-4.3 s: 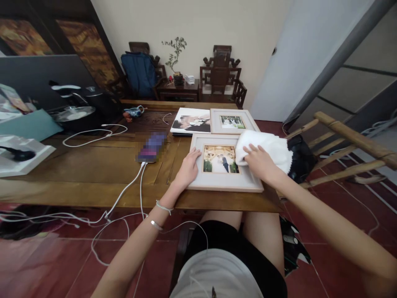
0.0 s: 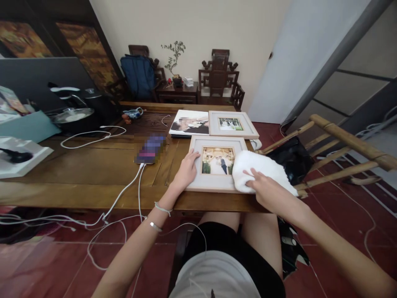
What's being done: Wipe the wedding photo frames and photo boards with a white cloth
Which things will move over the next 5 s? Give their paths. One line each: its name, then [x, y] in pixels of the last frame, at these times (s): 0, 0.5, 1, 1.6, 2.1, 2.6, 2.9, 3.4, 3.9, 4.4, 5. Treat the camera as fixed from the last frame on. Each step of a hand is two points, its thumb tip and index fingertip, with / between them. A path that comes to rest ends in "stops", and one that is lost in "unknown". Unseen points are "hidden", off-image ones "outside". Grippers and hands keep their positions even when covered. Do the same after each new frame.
white cloth: [262, 172] [220, 176] [213, 136] [223, 147] [221, 156] [221, 152] [221, 135] [227, 174] [224, 139] [228, 172] [230, 147]
left hand: [192, 163]/[202, 155] [195, 156]/[200, 151] [199, 156]/[197, 143] [196, 158]/[201, 151] [194, 161]/[202, 154] stops
right hand: [262, 189]/[247, 186] [212, 194]/[203, 192] [206, 150]/[200, 146] [224, 157]/[212, 155] [216, 169]/[209, 171] [215, 166]/[207, 163] [213, 147]/[208, 145] [226, 190]/[217, 195] [224, 153]/[213, 152] [231, 188]/[215, 188] [229, 159]/[218, 158]

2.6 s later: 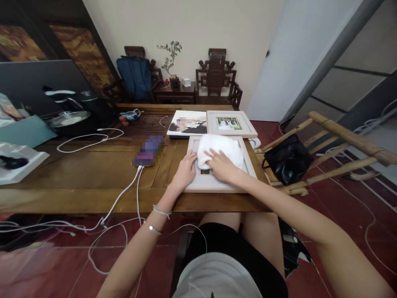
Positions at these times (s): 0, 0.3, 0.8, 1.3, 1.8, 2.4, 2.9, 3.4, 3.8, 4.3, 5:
white cloth: [220, 151] [219, 134] [226, 174] [222, 138] [228, 172] [229, 147] [231, 160] [212, 137] [249, 139] [254, 155] [262, 172]
right hand: [214, 166]/[206, 164] [211, 147]/[206, 145] [226, 190]/[217, 195] [223, 152]/[211, 152] [231, 188]/[215, 189] [228, 159]/[217, 158] [234, 174]/[218, 170] [210, 148]/[203, 149] [244, 147]/[237, 149] [253, 164]/[240, 164] [263, 188]/[247, 189]

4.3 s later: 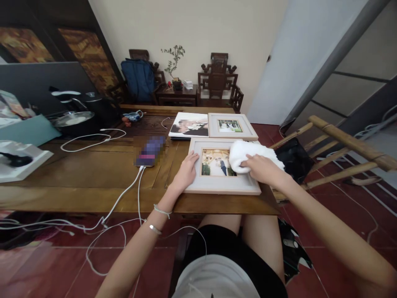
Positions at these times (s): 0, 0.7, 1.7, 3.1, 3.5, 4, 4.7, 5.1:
white cloth: [254, 157] [262, 175] [238, 139] [235, 178] [232, 141] [231, 177] [226, 158] [221, 172]
right hand: [253, 167]/[240, 166] [263, 191]/[247, 192] [233, 149]/[229, 150] [245, 193]/[228, 194] [232, 155]/[221, 151] [237, 192]/[221, 193] [229, 169]/[214, 170] [230, 184]/[211, 186]

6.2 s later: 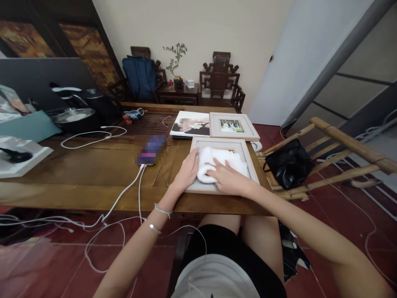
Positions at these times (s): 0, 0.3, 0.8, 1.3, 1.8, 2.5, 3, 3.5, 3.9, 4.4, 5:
white cloth: [222, 164] [216, 143] [222, 172] [246, 155] [218, 138] [266, 170] [258, 155] [252, 181] [214, 173] [206, 137] [251, 140]
left hand: [198, 157]/[201, 149] [199, 156]/[197, 144] [199, 158]/[201, 152] [193, 165]/[207, 161] [192, 165]/[206, 162] [193, 164]/[204, 158] [195, 162]/[201, 153] [198, 160]/[201, 152] [193, 152]/[199, 150] [197, 161]/[206, 158] [193, 164]/[205, 157]
right hand: [221, 180]/[204, 174] [210, 155]/[199, 151] [222, 188]/[204, 188] [248, 166]/[232, 160] [211, 149]/[205, 150] [261, 185]/[247, 184] [256, 168]/[244, 167] [252, 202]/[234, 196] [204, 191]/[197, 190] [200, 147]/[195, 147] [247, 149]/[239, 149]

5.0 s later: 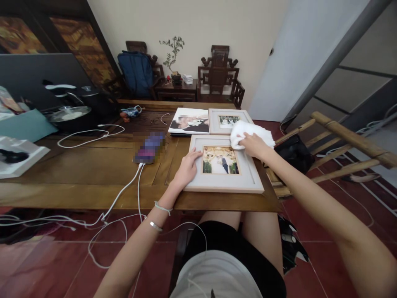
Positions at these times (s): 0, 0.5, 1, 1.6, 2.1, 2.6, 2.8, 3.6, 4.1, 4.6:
white cloth: [251, 136] [243, 166] [237, 156] [233, 134] [231, 177] [217, 145] [217, 144] [235, 141] [234, 137] [261, 164]
left hand: [193, 162]/[204, 155] [194, 161]/[203, 152] [195, 160]/[203, 153] [195, 161]/[202, 153] [196, 160]/[202, 153] [199, 154]/[199, 145] [198, 153]/[199, 145] [196, 160]/[204, 155] [192, 162]/[205, 157] [192, 162]/[205, 155]
right hand: [247, 145]/[239, 146] [245, 182]/[231, 181] [237, 171]/[224, 170] [234, 151]/[218, 145] [235, 193]/[218, 194] [212, 159]/[199, 154] [210, 159]/[199, 155] [229, 154]/[219, 152] [226, 146]/[222, 147] [258, 178]/[248, 182]

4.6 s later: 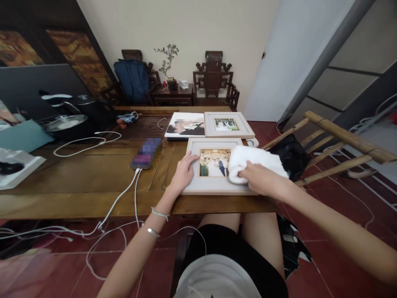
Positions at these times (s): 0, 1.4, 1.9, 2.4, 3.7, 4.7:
white cloth: [256, 165] [230, 156] [232, 158] [221, 162] [219, 141] [217, 175]
right hand: [253, 178]/[245, 183] [231, 172]/[213, 167] [234, 172]/[218, 172] [224, 178]/[206, 176] [215, 154]/[205, 151] [219, 192]/[201, 193]

